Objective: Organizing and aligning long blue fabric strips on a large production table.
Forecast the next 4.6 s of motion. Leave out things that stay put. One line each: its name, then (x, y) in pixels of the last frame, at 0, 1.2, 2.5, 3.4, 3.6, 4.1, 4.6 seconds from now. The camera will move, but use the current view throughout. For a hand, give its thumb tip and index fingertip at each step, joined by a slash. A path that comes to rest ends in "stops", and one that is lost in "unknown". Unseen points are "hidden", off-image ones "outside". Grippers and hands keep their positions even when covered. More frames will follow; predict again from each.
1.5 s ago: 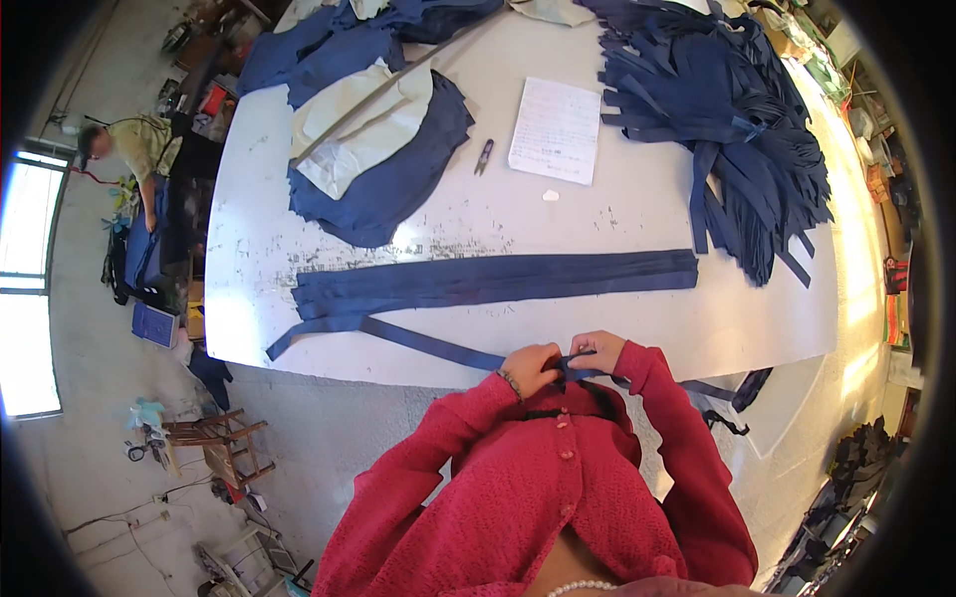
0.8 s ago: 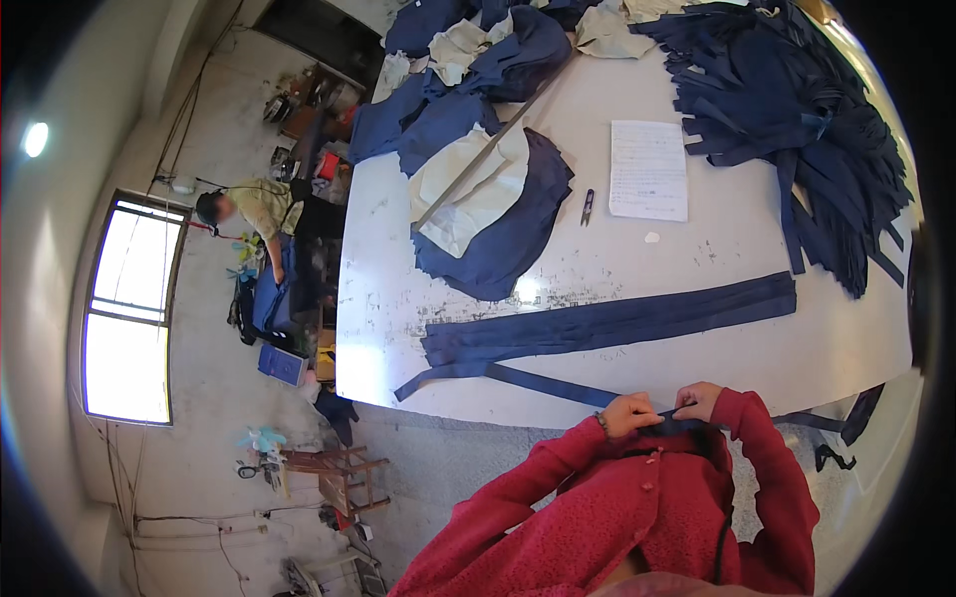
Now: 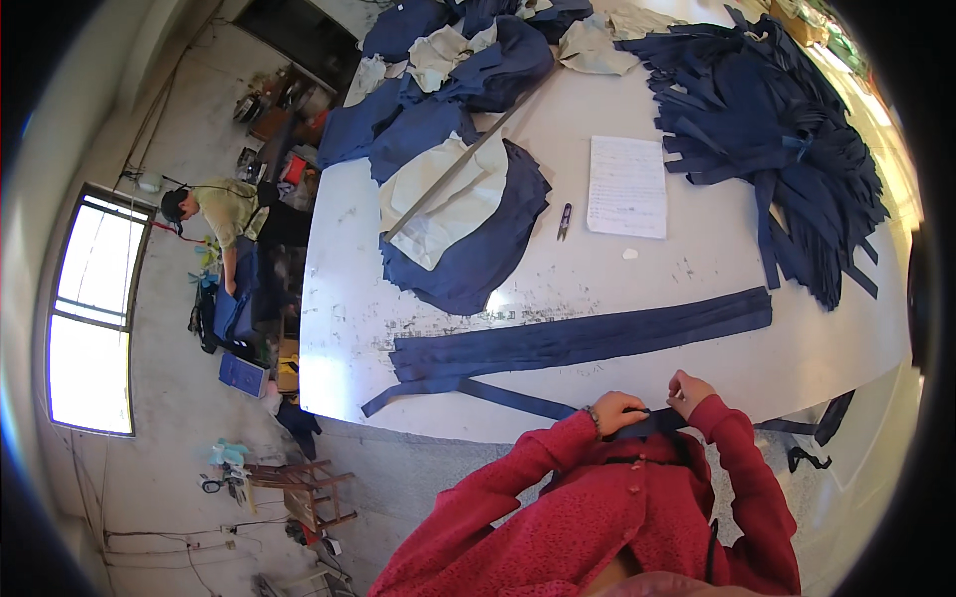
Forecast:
long blue fabric strip: (657, 419) (649, 427) (673, 372) (626, 407) (617, 386) (595, 373) (573, 373)
left hand: (644, 416)/(645, 413) (655, 420)/(652, 416) (646, 413)/(640, 400) (460, 453)/(451, 447) (437, 424)/(431, 420) (424, 395)/(427, 397) (419, 392)/(421, 393)
right hand: (670, 395)/(677, 386) (647, 388)/(646, 403) (711, 356)/(713, 348) (785, 338)/(778, 337) (779, 329)/(775, 334) (786, 327)/(779, 322) (780, 325)/(776, 323)

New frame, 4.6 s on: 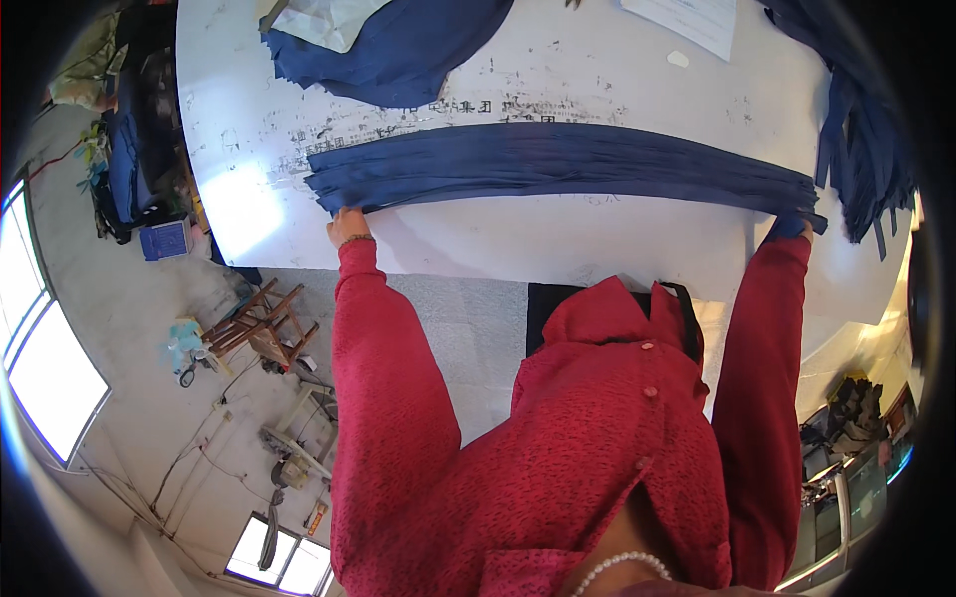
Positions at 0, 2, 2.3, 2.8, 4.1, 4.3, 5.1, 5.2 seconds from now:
long blue fabric strip: (568, 187) (487, 191) (488, 184) hidden hidden hidden hidden hidden
bundle of aligned blue fabric strips: (560, 157) (546, 147) (532, 152) (528, 158) (524, 159) stops
left hand: (355, 215)/(357, 214) (413, 217)/(409, 206) (398, 207)/(395, 199) (384, 199)/(380, 183) (378, 201)/(375, 187) (377, 207)/(375, 196) (374, 207)/(370, 196) (372, 205)/(369, 190)
right hand: (802, 213)/(797, 206) (627, 179)/(632, 158) (634, 179)/(640, 160) (637, 182)/(644, 163) stops

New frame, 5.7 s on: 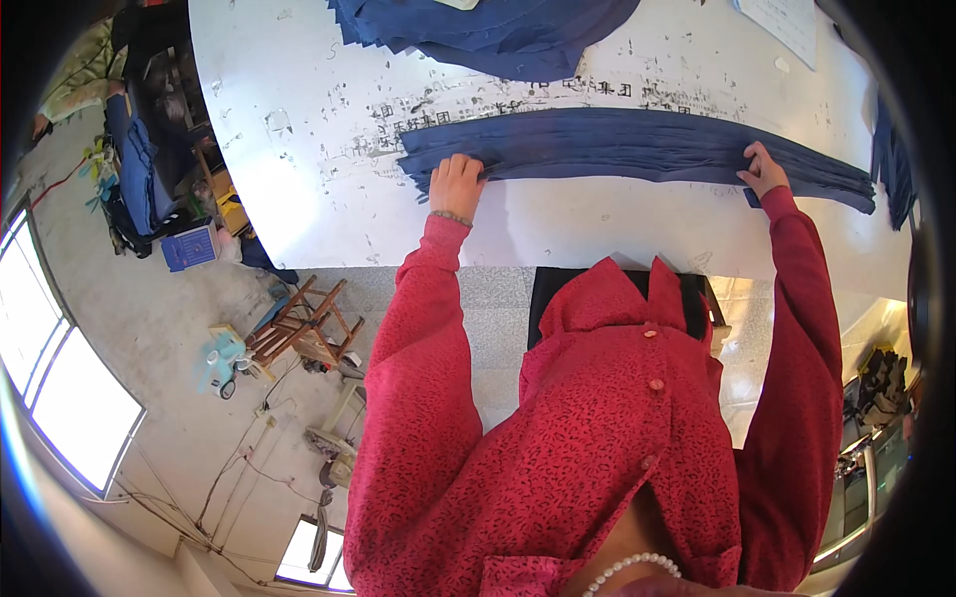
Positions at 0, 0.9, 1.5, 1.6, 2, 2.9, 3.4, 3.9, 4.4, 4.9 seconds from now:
left hand: (479, 181)/(478, 168) (473, 173)/(472, 149) (485, 166)/(488, 138) (487, 166)/(487, 141) (485, 174)/(486, 157) (487, 161)/(482, 138) (485, 161)/(483, 122) (483, 161)/(486, 125) (484, 158)/(483, 143) (483, 164)/(485, 140)

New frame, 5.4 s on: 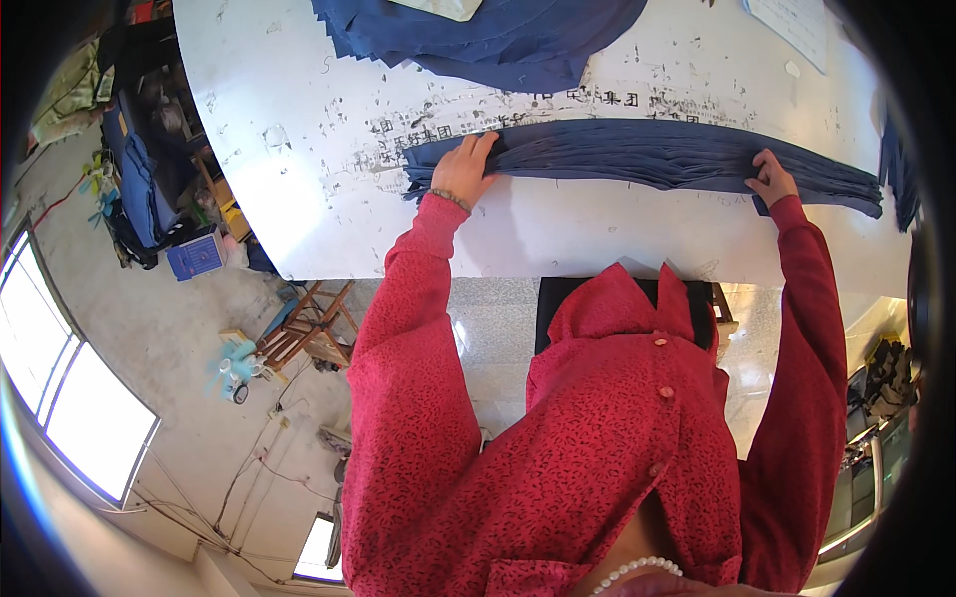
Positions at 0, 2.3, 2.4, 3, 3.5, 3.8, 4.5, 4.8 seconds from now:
long blue fabric strip: hidden hidden hidden hidden hidden hidden (802, 307) (751, 284)
bundle of aligned blue fabric strips: (639, 151) (646, 163) (646, 163) (646, 164) (653, 158) (648, 140) (644, 77) (644, 77)
left hand: (491, 176)/(493, 136) (502, 179)/(507, 151) (502, 180)/(506, 150) (505, 175)/(500, 142) (478, 169)/(471, 140) (527, 189)/(520, 144) (757, 271)/(763, 252) (689, 270)/(696, 233)

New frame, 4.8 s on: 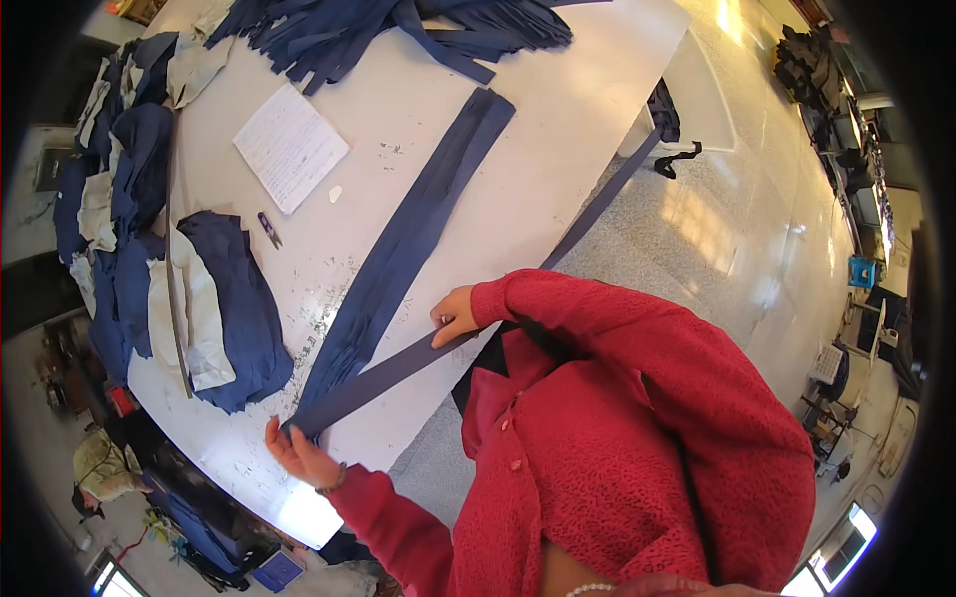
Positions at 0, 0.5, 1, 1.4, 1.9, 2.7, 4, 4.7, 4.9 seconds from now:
long blue fabric strip: (396, 367) (415, 381) (390, 409) (376, 407) (411, 402) (425, 407) (369, 451) (435, 391) (432, 394)
left hand: (293, 430)/(274, 418) (299, 449)/(275, 444) (322, 462)/(323, 462) (352, 422)/(341, 412) (392, 419)/(387, 416) (422, 425)/(411, 421) (436, 401)/(432, 395) stops
right hand: (438, 345)/(451, 331) (445, 366)/(441, 345) (445, 377)/(451, 364) (408, 405)/(404, 390) (426, 390)/(424, 378) (431, 394)/(426, 381) (366, 582)/(368, 578) (441, 382)/(436, 379) (436, 386)/(432, 383)

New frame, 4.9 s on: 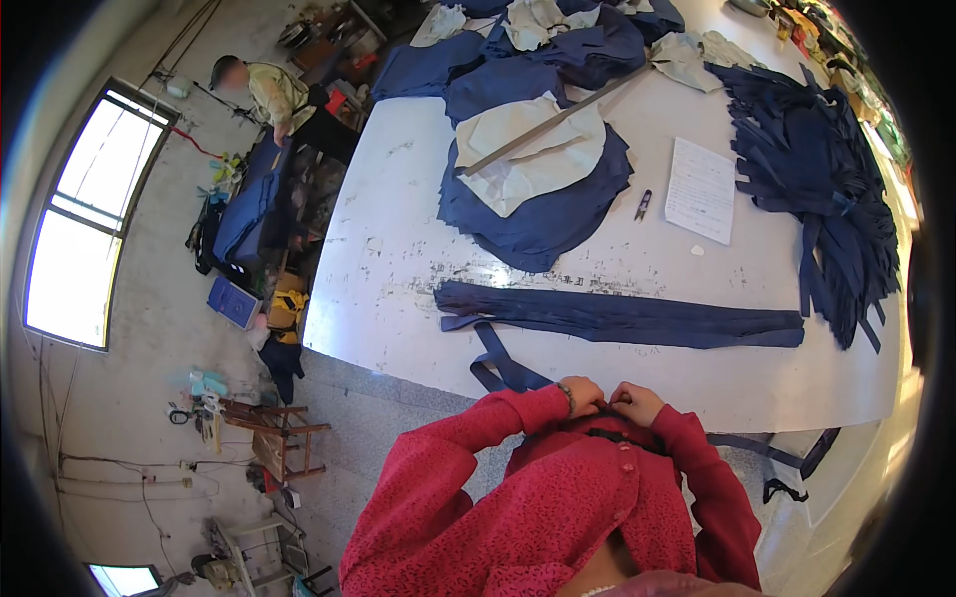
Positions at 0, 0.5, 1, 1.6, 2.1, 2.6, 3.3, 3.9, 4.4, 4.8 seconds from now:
long blue fabric strip: (606, 407) (514, 375) (616, 401) (615, 410) (610, 395) (622, 334) (686, 380) (654, 383) (655, 352) (657, 353)
bundle of aligned blue fabric strips: (624, 319) (624, 319) (624, 319) (624, 319) (624, 319) (624, 319) (624, 319) (624, 319) (624, 319) (647, 340)
left hand: (596, 413)/(597, 406) (601, 408)/(599, 400) (613, 394)/(609, 389) (622, 401)/(614, 396) (604, 374)/(604, 374) (682, 358)/(687, 352) (622, 413)/(615, 404) (488, 383)/(474, 379) (466, 339)/(469, 337) (465, 332)/(457, 320)
right hand: (617, 407)/(616, 402) (561, 391)/(557, 391) (620, 374)/(619, 379) (621, 365)/(623, 379) (747, 345)/(741, 359) (651, 372)/(672, 354) (782, 349)/(774, 345) (805, 369)/(799, 367) (793, 348)/(792, 354) (793, 352)/(805, 363)

